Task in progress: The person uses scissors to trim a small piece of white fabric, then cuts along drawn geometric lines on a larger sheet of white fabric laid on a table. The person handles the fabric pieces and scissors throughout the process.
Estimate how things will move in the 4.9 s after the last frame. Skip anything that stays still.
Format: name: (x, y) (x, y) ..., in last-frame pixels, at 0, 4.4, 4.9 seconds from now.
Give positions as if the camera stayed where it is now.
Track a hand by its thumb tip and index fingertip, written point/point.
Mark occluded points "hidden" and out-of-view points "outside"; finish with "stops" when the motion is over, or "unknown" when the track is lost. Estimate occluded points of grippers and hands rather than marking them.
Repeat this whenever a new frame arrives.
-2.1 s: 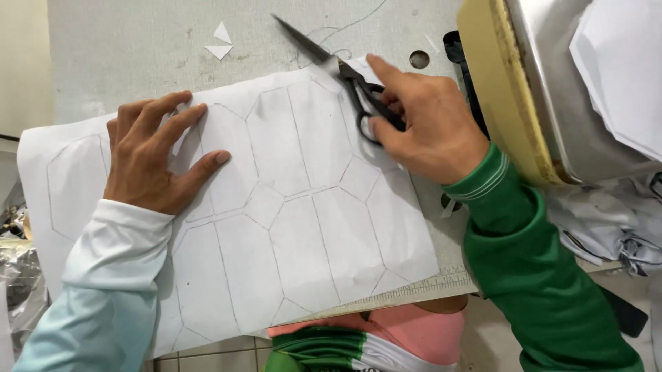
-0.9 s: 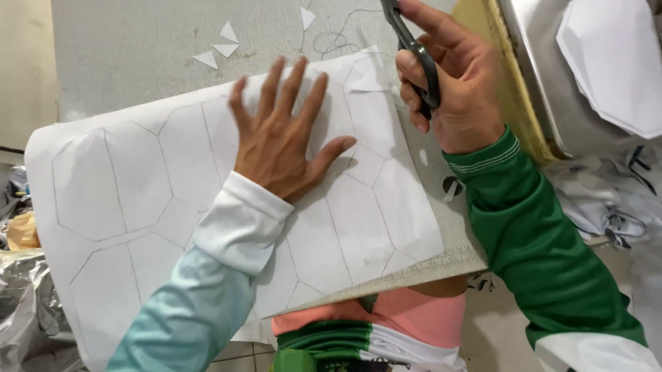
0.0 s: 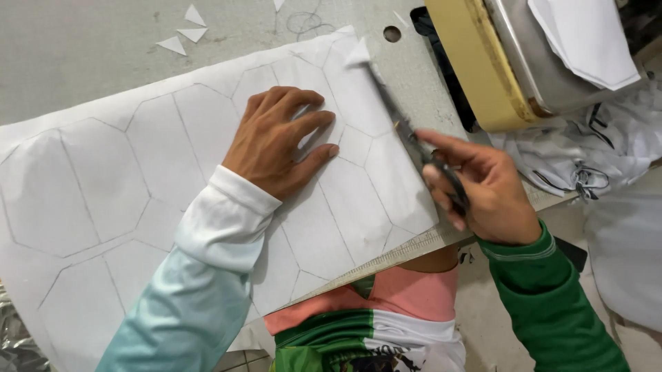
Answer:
left hand: (335, 148)/(328, 123) (360, 221)/(343, 120) (366, 221)/(347, 120)

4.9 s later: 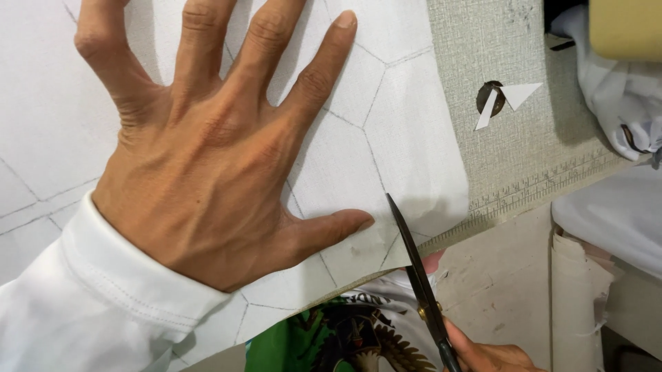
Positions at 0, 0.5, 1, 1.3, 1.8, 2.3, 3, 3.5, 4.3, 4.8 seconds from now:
large white fabric sheet with drawn lines: (176, 145) (176, 145) (176, 145) (176, 145) (176, 145) (176, 145) (176, 145) (150, 205) (155, 203) (137, 184)
left hand: (371, 219)/(345, 6) (372, 224)/(346, 9) (369, 231)/(341, 22) (369, 234)/(345, 26) (367, 236)/(341, 31) (363, 240)/(337, 37) (340, 160)/(333, 43) (331, 179)/(338, 78) (281, 148)/(299, 62) (292, 155)/(280, 45)

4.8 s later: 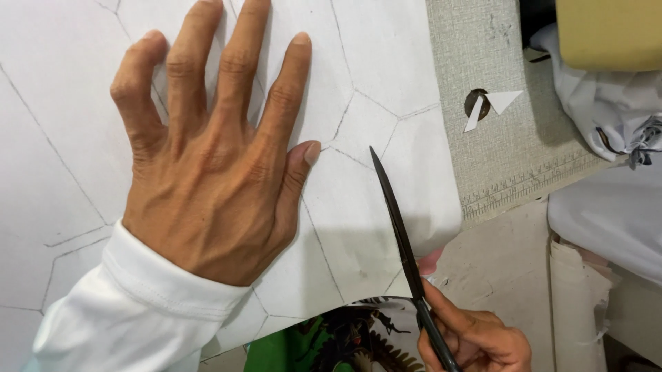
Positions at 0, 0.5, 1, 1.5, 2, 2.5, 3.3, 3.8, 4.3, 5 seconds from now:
black scissors: (416, 285) (407, 277) (398, 262) (396, 258) (394, 254) (391, 245) (389, 226) (387, 218) (385, 210) (384, 197)
left hand: (305, 144)/(297, 46) (300, 142)/(327, 53) (308, 141)/(333, 59) (311, 148)/(335, 63) (309, 151)/(338, 65) (315, 140)/(339, 63) (313, 143)/(338, 62) (315, 148)/(331, 55) (315, 153)/(328, 56) (316, 148)/(328, 59)
right hand: (441, 371)/(434, 283) (420, 362)/(423, 273) (399, 351)/(413, 263) (396, 349)/(415, 265) (390, 336)/(410, 262) (387, 326)/(407, 256) (396, 328)/(408, 243) (396, 320)/(407, 234) (393, 310)/(403, 230) (392, 300)/(399, 218)

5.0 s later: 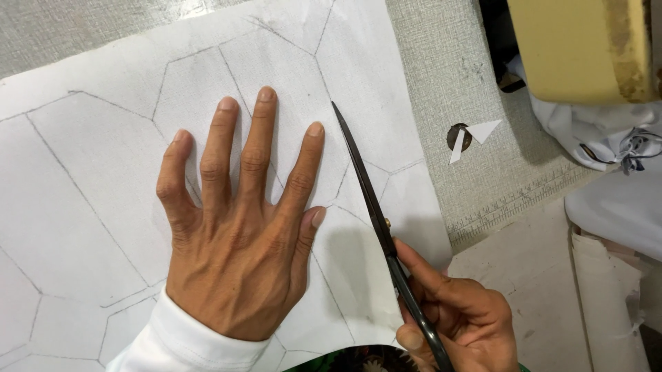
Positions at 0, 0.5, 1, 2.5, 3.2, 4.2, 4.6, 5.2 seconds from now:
black scissors: (384, 231) (380, 222) (376, 211) (372, 192) (366, 180) (382, 132) (520, 145) outside
narrow white fabric strip: hidden hidden hidden hidden hidden (418, 98) (418, 98) (529, 171)
left hand: (316, 202)/(318, 128) (318, 206)/(318, 128) (316, 205)/(319, 129) (318, 205)/(321, 128) (319, 207)/(320, 131) (332, 216)/(327, 137) (367, 146)/(315, 46) (469, 142)/(501, 143)
right hand: (397, 330)/(401, 247) (396, 320)/(395, 234) (393, 309)/(393, 226) (391, 285)/(393, 199) (392, 267)/(383, 183) (388, 216)/(382, 119) (497, 277)/(539, 154) outside

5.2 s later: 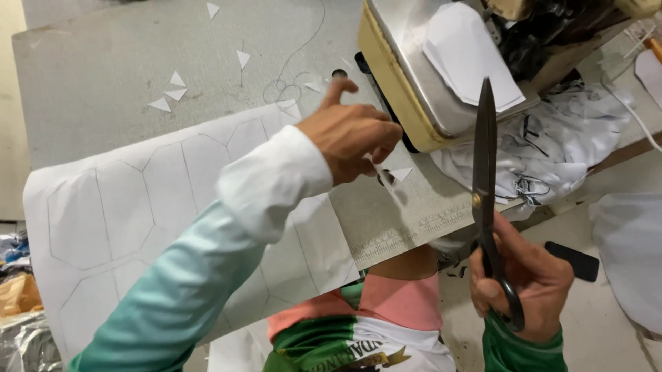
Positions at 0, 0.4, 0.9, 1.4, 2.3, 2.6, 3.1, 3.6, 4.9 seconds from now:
black scissors: (484, 207) (445, 233) (395, 240) (417, 246) (421, 238) (425, 243) (415, 249) (419, 246) (421, 255)
narrow white fabric strip: (372, 165) (315, 144) (324, 169) (265, 69) (353, 115) (352, 126) (357, 133) (367, 142) (364, 156)
left hand: (367, 166)/(374, 161) (253, 149)/(268, 146) (302, 207)/(335, 175) (231, 90)/(215, 83) (372, 137)/(351, 146) (374, 149)/(318, 165) (382, 158)/(296, 176) (391, 162)/(301, 186) (394, 182)/(303, 216)
right hand: (478, 288)/(498, 211) (455, 314)/(463, 239) (403, 306)/(409, 246) (420, 310)/(430, 250) (449, 319)/(430, 240) (465, 315)/(434, 244) (435, 294)/(426, 249) (444, 341)/(432, 247) (431, 343)/(440, 261)

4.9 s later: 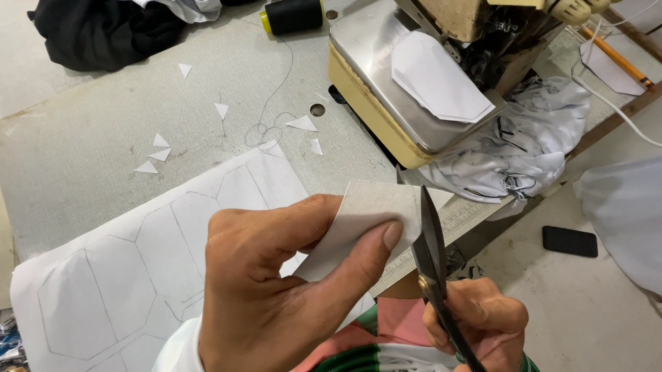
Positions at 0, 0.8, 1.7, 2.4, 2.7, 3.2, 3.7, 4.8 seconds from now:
black scissors: (431, 281) (435, 283) (436, 286) (430, 283) (443, 246) (392, 206) (444, 176) (447, 272)
narrow white fabric strip: (367, 222) (368, 221) (365, 224) (357, 222) (301, 211) (318, 222) (288, 122) (267, 171)
left hand: (395, 226)/(315, 278) (394, 228)/(305, 286) (392, 230)/(304, 289) (383, 230)/(291, 280) (336, 196)/(329, 185) (326, 169)/(323, 151) (319, 174)/(301, 153) (365, 203)/(337, 177)
right hand: (461, 371)/(451, 283) (443, 317)/(434, 291) (452, 298)/(443, 333) (431, 356)/(442, 289) (439, 311)/(450, 254) (375, 280)/(409, 210) (431, 264)/(456, 190) (470, 305)/(440, 271)

